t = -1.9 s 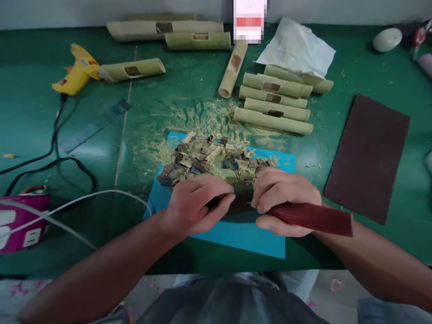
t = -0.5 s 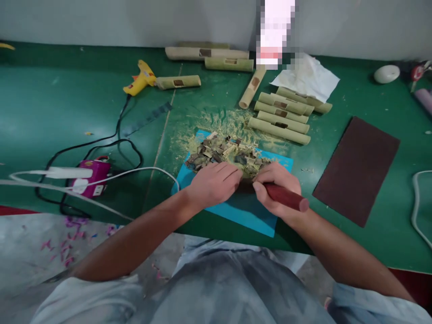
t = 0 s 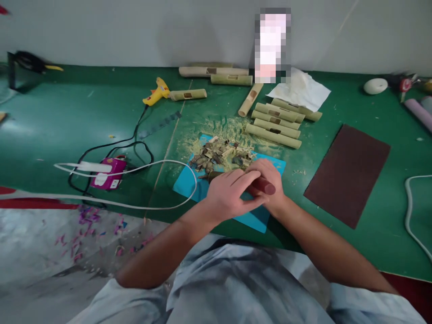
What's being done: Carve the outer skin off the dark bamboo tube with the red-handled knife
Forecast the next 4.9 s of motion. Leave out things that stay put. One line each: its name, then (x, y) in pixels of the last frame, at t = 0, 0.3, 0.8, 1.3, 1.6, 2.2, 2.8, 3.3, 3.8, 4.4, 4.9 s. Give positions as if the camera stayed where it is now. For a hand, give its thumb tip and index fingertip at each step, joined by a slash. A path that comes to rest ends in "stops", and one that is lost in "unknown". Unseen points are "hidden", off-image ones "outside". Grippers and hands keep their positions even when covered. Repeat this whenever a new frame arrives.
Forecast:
red-handled carving knife: (262, 184) (231, 181) (201, 166) (210, 184) (213, 192) (220, 190) (222, 186) (222, 187) (223, 186) (214, 188) (214, 185)
dark bamboo tube: (243, 185) (248, 186) (234, 192) (236, 199) (238, 206) (238, 208) (239, 206) (239, 207) (240, 206) (239, 202) (240, 194)
left hand: (225, 199)/(217, 181) (194, 185)/(192, 174) (164, 162)/(161, 159) (177, 183)/(179, 176) (180, 188)/(181, 183) (184, 182)/(185, 180) (187, 182)/(187, 181) (188, 184)/(189, 183) (191, 183)/(191, 182) (175, 181)/(181, 181) (181, 181)/(182, 177)
right hand: (203, 182)/(206, 184) (200, 190)/(204, 170) (205, 199)/(207, 189) (214, 197)/(208, 188) (207, 203)/(209, 190) (205, 207)/(207, 193) (204, 207)/(206, 193) (203, 207)/(206, 193) (203, 206)/(205, 193) (205, 202)/(206, 187) (211, 194)/(208, 182)

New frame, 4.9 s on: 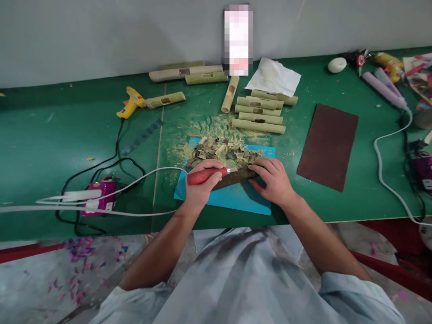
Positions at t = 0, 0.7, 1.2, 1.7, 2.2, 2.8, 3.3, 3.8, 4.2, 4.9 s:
dark bamboo tube: (236, 177) (235, 176) (235, 182) (237, 188) (237, 191) (237, 189) (237, 189) (237, 188) (237, 193) (236, 186)
left hand: (180, 177)/(179, 174) (178, 177)/(179, 175) (179, 180)/(181, 178) (178, 181)/(181, 181) (181, 180)/(184, 180) (180, 176)/(183, 178) (178, 174)/(180, 177) (176, 177)/(179, 180) (176, 181)/(180, 183) (175, 176)/(177, 180)
right hand: (209, 184)/(204, 173) (210, 181)/(207, 172) (205, 190)/(206, 175) (204, 196)/(204, 183) (204, 198)/(203, 187) (204, 197)/(202, 181) (205, 198)/(203, 186) (206, 199)/(200, 186) (207, 203)/(205, 193) (206, 195)/(203, 183)

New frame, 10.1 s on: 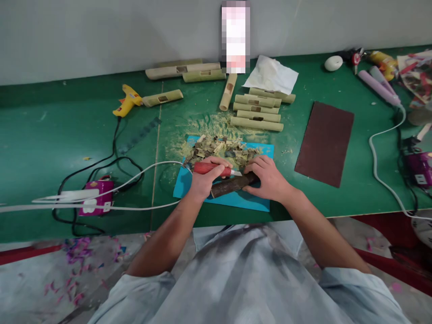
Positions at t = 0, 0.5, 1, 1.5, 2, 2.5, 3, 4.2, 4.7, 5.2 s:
red-handled carving knife: (217, 169) (216, 169) (217, 170) (218, 168) (218, 168) (217, 169) (216, 169) (213, 171) (210, 173) (206, 174)
left hand: (184, 171)/(184, 173) (184, 171)/(184, 173) (184, 172)/(184, 173) (188, 172)/(186, 172) (191, 174)/(188, 173) (192, 174)/(190, 173) (192, 173)/(189, 173) (190, 175)/(187, 177) (187, 174)/(184, 180) (183, 175)/(181, 182)

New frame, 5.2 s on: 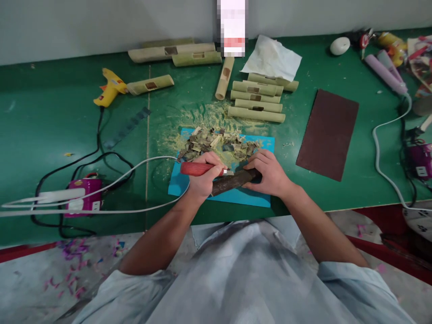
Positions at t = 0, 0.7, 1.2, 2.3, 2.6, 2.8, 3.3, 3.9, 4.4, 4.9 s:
red-handled carving knife: (207, 169) (213, 168) (213, 167) (199, 177) (203, 179) (203, 178) (204, 180) (200, 185) (188, 194) (188, 187)
dark bamboo tube: (235, 181) (235, 180) (233, 179) (224, 172) (226, 173) (225, 173) (228, 172) (223, 175) (220, 176) (220, 176)
left hand: (181, 171)/(179, 177) (181, 170)/(185, 172) (191, 174)/(194, 171) (187, 185)/(190, 176) (190, 185)/(191, 179) (189, 182)/(192, 178) (193, 185)/(198, 182) (199, 189)/(199, 182) (189, 191)/(194, 189) (190, 192)/(190, 182)
right hand: (199, 190)/(202, 177) (200, 190)/(202, 177) (203, 187)/(200, 174) (201, 182)/(203, 170) (203, 179)/(204, 171) (205, 178)/(205, 171) (204, 179)/(205, 171) (202, 179)/(205, 174) stops

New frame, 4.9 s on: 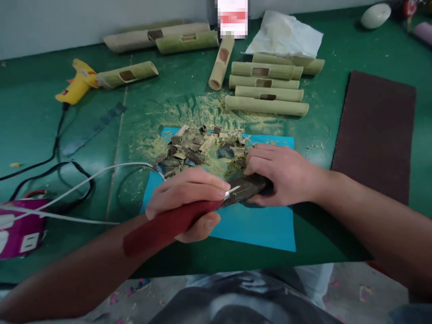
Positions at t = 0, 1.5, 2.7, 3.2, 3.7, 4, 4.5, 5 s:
red-handled carving knife: (182, 219) (195, 180) (186, 188) (186, 189) (183, 194) (180, 193) (179, 199) (168, 214)
left hand: (185, 229)/(187, 209) (177, 186)/(178, 178) (181, 185)/(180, 192) (179, 184)/(179, 193) (175, 187)/(174, 197) (172, 185)/(169, 197) (172, 187)/(173, 195) (169, 197)/(170, 206)
right hand: (205, 200)/(213, 189) (201, 197)/(197, 175) (199, 199)/(199, 182) (197, 199)/(200, 182) (196, 200)/(200, 183) (197, 200)/(200, 182) (196, 200)/(198, 181) (193, 204)/(197, 185)

